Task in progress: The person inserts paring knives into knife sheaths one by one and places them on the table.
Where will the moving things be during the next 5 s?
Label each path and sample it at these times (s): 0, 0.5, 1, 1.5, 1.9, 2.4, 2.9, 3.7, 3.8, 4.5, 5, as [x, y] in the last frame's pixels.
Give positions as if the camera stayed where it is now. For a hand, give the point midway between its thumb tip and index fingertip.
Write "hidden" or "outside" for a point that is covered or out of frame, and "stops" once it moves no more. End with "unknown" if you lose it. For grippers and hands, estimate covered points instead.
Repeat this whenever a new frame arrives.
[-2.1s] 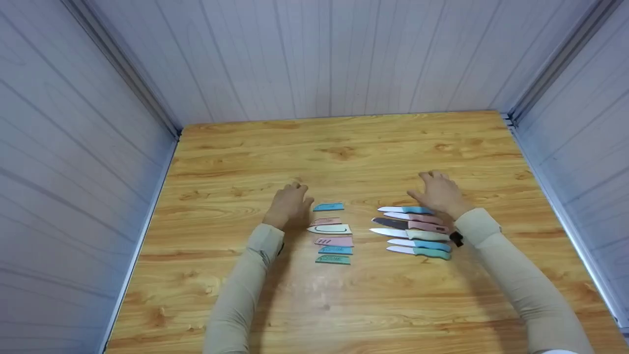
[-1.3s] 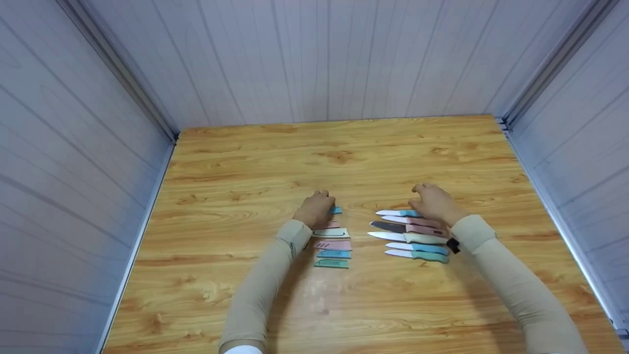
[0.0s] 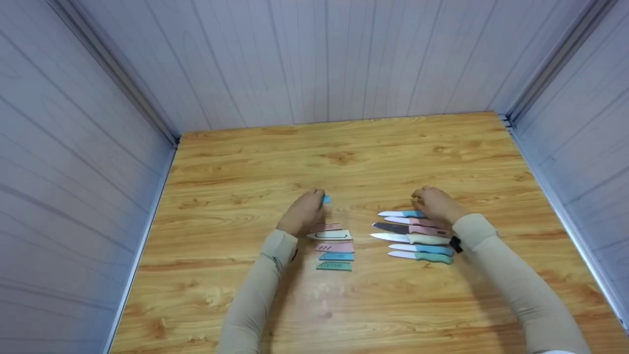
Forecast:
small blue knife sheath: [324, 201] [311, 200] [310, 202] [317, 202] [327, 200] [337, 201] [342, 202] stops
small blue paring knife: [404, 213] [404, 213] [403, 212] [405, 197] [402, 192] [396, 197] [388, 199] [378, 201] stops
left hand: [320, 199] [309, 200] [307, 203] [315, 201] [325, 198] [336, 199] [341, 204] stops
right hand: [408, 199] [411, 208] [411, 210] [410, 199] [407, 194] [396, 197] [386, 200] [376, 201] [375, 201] stops

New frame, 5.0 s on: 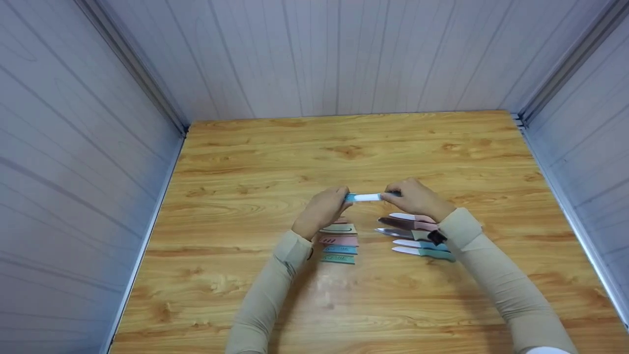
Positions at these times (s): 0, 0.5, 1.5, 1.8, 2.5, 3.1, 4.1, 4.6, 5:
small blue knife sheath: [348, 199] [350, 199] [353, 202] [353, 202] [357, 203] [356, 203] [354, 205] [347, 195] [354, 174]
small blue paring knife: [380, 197] [380, 198] [375, 201] [374, 201] [370, 202] [368, 202] [365, 204] [365, 198] [369, 181]
left hand: [346, 199] [348, 200] [352, 203] [351, 204] [355, 204] [355, 205] [354, 205] [333, 198] [329, 207]
right hand: [378, 197] [377, 198] [373, 202] [372, 203] [369, 204] [366, 203] [364, 205] [365, 198] [369, 184]

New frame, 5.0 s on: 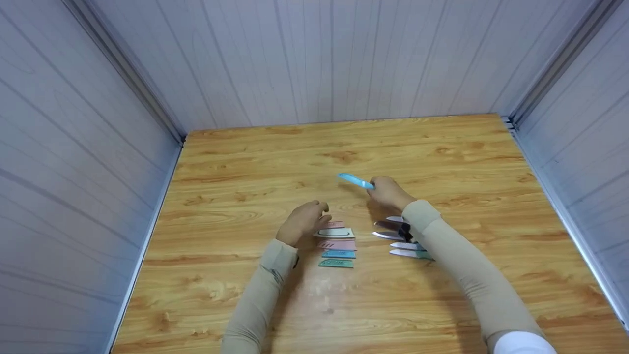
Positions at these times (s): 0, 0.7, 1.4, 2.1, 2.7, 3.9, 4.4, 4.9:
small blue knife sheath: [351, 179] [350, 169] [347, 165] stops
small blue paring knife: [366, 185] [359, 176] [350, 176] stops
left hand: [327, 212] [321, 221] [320, 225] [320, 222] [327, 222] [327, 222] [328, 222] [324, 214]
right hand: [365, 188] [361, 179] [348, 181] [349, 175] [373, 189] [417, 220] [416, 219] [412, 212]

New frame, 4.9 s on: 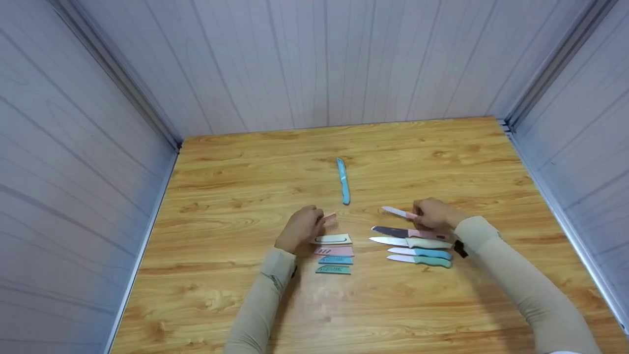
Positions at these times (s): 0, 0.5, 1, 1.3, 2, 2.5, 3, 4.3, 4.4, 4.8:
small pink knife sheath: [327, 218] [328, 211] [335, 210] [343, 211] [346, 211] stops
small pink paring knife: [408, 215] [404, 201] [395, 201] [389, 204] [383, 207] [379, 209] [377, 210] [373, 210] stops
left hand: [321, 220] [322, 211] [329, 211] [336, 212] [340, 211] stops
right hand: [409, 217] [404, 202] [395, 201] [387, 206] [378, 208] [374, 208] [371, 209] stops

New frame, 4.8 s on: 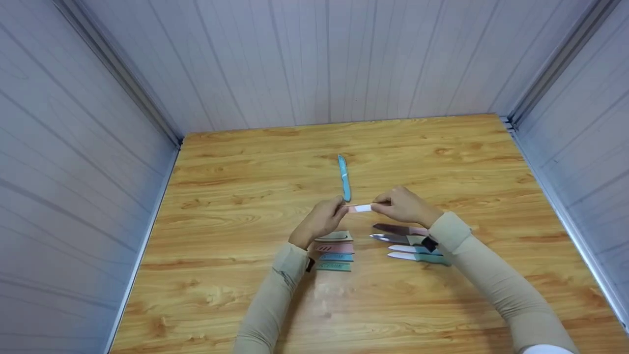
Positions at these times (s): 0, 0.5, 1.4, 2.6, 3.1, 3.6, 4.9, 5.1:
small pink knife sheath: [350, 209] [349, 209] [351, 210] [354, 210] [352, 208] [353, 202] [370, 170] [368, 167]
small pink paring knife: [372, 207] [372, 207] [368, 208] [363, 210] [363, 207] [372, 201] [381, 176] [378, 174]
left hand: [344, 209] [344, 208] [346, 208] [348, 210] [345, 209] [335, 205] [326, 219] [325, 220]
right hand: [367, 205] [366, 206] [363, 207] [359, 209] [360, 207] [369, 200] [380, 176] [377, 175]

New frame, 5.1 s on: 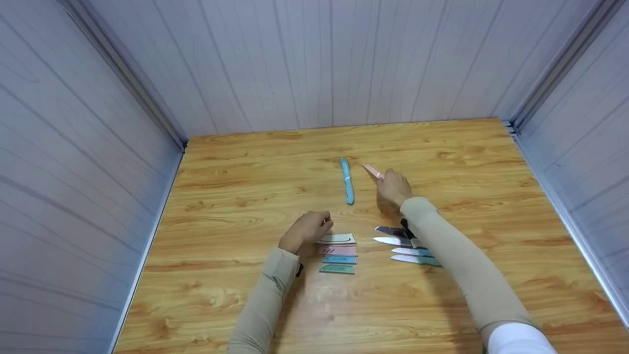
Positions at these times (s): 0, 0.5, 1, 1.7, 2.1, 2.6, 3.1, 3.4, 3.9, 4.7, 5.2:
small pink paring knife: [381, 177] [370, 180] [364, 179] stops
white knife sheath: [335, 239] [335, 239] [335, 239] [340, 239] [341, 239] [340, 239] [342, 238] [340, 235] [334, 223] stops
left hand: [328, 223] [329, 225] [330, 226] [331, 231] [333, 235] [333, 236] [333, 236] [332, 235] [327, 224] stops
right hand: [380, 178] [369, 185] [362, 181] [375, 181] [382, 191] [395, 204] [409, 224] [411, 233] [417, 240] stops

